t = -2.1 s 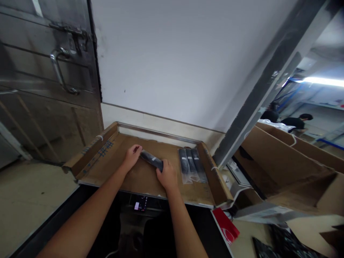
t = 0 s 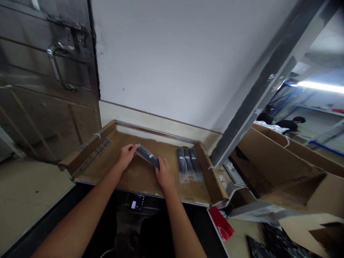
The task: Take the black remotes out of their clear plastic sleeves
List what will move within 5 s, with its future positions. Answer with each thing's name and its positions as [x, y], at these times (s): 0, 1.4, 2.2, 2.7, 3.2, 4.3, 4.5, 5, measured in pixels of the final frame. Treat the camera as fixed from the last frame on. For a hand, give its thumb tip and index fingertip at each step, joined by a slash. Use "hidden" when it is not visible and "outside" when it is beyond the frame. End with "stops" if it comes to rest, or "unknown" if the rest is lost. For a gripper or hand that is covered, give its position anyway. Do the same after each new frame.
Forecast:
black remote: [148, 156] [148, 158] [151, 161] [151, 162] [149, 162] [153, 162] [159, 160] [159, 159]
clear plastic sleeve: [147, 156] [146, 155] [145, 156] [143, 154] [139, 154] [130, 151] [132, 149] [134, 150]
left hand: [138, 145]/[137, 150] [135, 143]/[134, 148] [137, 144]/[135, 148] [132, 142]/[132, 148] [125, 141]/[127, 146] [115, 144]/[112, 144] [114, 143]/[111, 145] [118, 142]/[117, 143]
right hand: [158, 167]/[158, 158] [151, 168]/[156, 160] [152, 168]/[156, 161] [152, 168]/[157, 161] [152, 169]/[155, 160] [151, 167]/[159, 161] [157, 163]/[164, 163] [163, 161]/[163, 161]

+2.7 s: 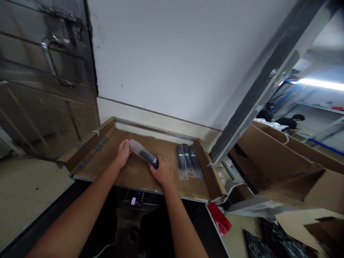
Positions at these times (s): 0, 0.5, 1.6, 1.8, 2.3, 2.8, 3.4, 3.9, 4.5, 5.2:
black remote: [150, 159] [148, 160] [152, 159] [158, 157] [159, 157] [158, 158] [157, 158] [151, 162] stops
clear plastic sleeve: [142, 151] [139, 151] [129, 148] [131, 147] [133, 147] [143, 157] [141, 157] [147, 154] [145, 160] [150, 156]
left hand: [131, 139]/[131, 145] [124, 138]/[126, 143] [114, 141]/[111, 141] [113, 141]/[110, 142] [117, 140]/[116, 140] [138, 147]/[136, 143] [127, 141]/[124, 139] [135, 146]/[131, 142] [135, 144]/[134, 143] [137, 147]/[136, 143]
right hand: [151, 165]/[156, 158] [152, 166]/[154, 158] [150, 164]/[158, 158] [156, 160]/[163, 160] [162, 158]/[163, 158] [154, 162]/[155, 159] [157, 161]/[155, 164] [164, 158]/[163, 158] [154, 165]/[155, 165] [165, 161]/[166, 156]

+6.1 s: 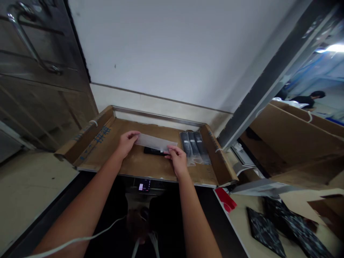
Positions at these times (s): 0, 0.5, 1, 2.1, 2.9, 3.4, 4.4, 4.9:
clear plastic sleeve: [156, 143] [155, 145] [155, 144] [152, 141] [153, 141] [154, 141] [130, 141] [127, 140]
left hand: [140, 135]/[139, 133] [141, 138]/[142, 135] [140, 137]/[140, 133] [137, 135]/[134, 130] [132, 132]/[128, 130] [135, 133]/[130, 130] [138, 134]/[136, 137] [140, 139]/[130, 131]

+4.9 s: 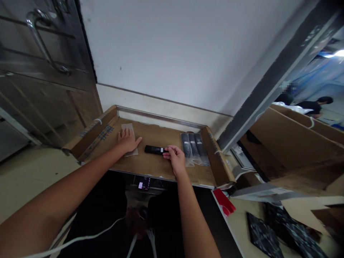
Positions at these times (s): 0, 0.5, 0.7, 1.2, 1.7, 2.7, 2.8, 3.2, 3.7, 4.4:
black remote: [156, 150] [156, 150] [156, 150] [156, 150] [156, 150] [132, 131] [130, 131] [127, 129] [124, 132] [124, 132]
clear plastic sleeve: [129, 139] [121, 137] [122, 135] [117, 131] [110, 135] stops
left hand: [141, 138]/[132, 130] [135, 137]/[133, 131] [139, 140]/[134, 133] [129, 140]/[127, 131] [142, 144]/[144, 133] [134, 136]/[130, 133] [132, 134]/[128, 132] [130, 133]/[125, 130] [148, 136]/[147, 134] [151, 135]/[153, 133]
right hand: [168, 147]/[168, 147] [169, 147]/[168, 147] [168, 148]/[168, 147] [168, 147]/[168, 147] [169, 147]/[169, 147] [172, 147]/[171, 148] [172, 146]/[171, 148] [172, 146]/[171, 148] [176, 147]/[175, 147] [180, 145]/[185, 141]

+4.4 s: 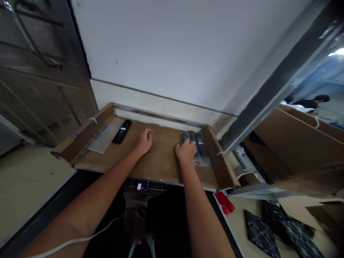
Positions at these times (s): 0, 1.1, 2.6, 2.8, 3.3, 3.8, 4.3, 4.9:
black remote: [185, 141] [160, 143] [164, 144] [163, 145] [161, 147] [162, 148] [164, 150] [165, 152]
clear plastic sleeve: [186, 145] [162, 146] [157, 133] [154, 131] [150, 128] [136, 125] [154, 168] [146, 157]
left hand: [150, 135]/[152, 133] [151, 130]/[150, 139] [161, 108]/[153, 111] [153, 103]/[146, 107] [147, 100]/[139, 107] [145, 92]/[133, 96] [162, 124]/[150, 129] [145, 120]/[136, 126]
right hand: [181, 145]/[185, 142] [159, 148]/[161, 142] [167, 155]/[169, 151] [166, 155]/[169, 150] [162, 154]/[166, 150] [165, 149]/[168, 147] [154, 146]/[155, 158] [161, 176]/[160, 178]

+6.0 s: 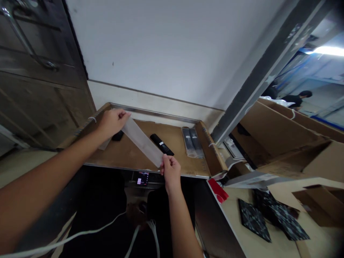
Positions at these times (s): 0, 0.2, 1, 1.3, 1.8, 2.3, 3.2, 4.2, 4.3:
black remote: [162, 145] [162, 145] [162, 145] [162, 145] [162, 145] [162, 145] [147, 139] [131, 135] [130, 134]
clear plastic sleeve: [143, 141] [133, 138] [116, 150] [109, 140] [108, 136] [107, 132] stops
left hand: [129, 113]/[126, 116] [106, 97]/[105, 97] [103, 157]/[100, 155] [97, 152]/[93, 145] unknown
right hand: [165, 154]/[163, 160] [137, 150]/[138, 154] [99, 169]/[99, 175] [125, 178]/[122, 187] [146, 206]/[143, 215] [148, 201]/[146, 208] [145, 142]/[151, 142] [134, 141]/[135, 131] [132, 140]/[135, 130]

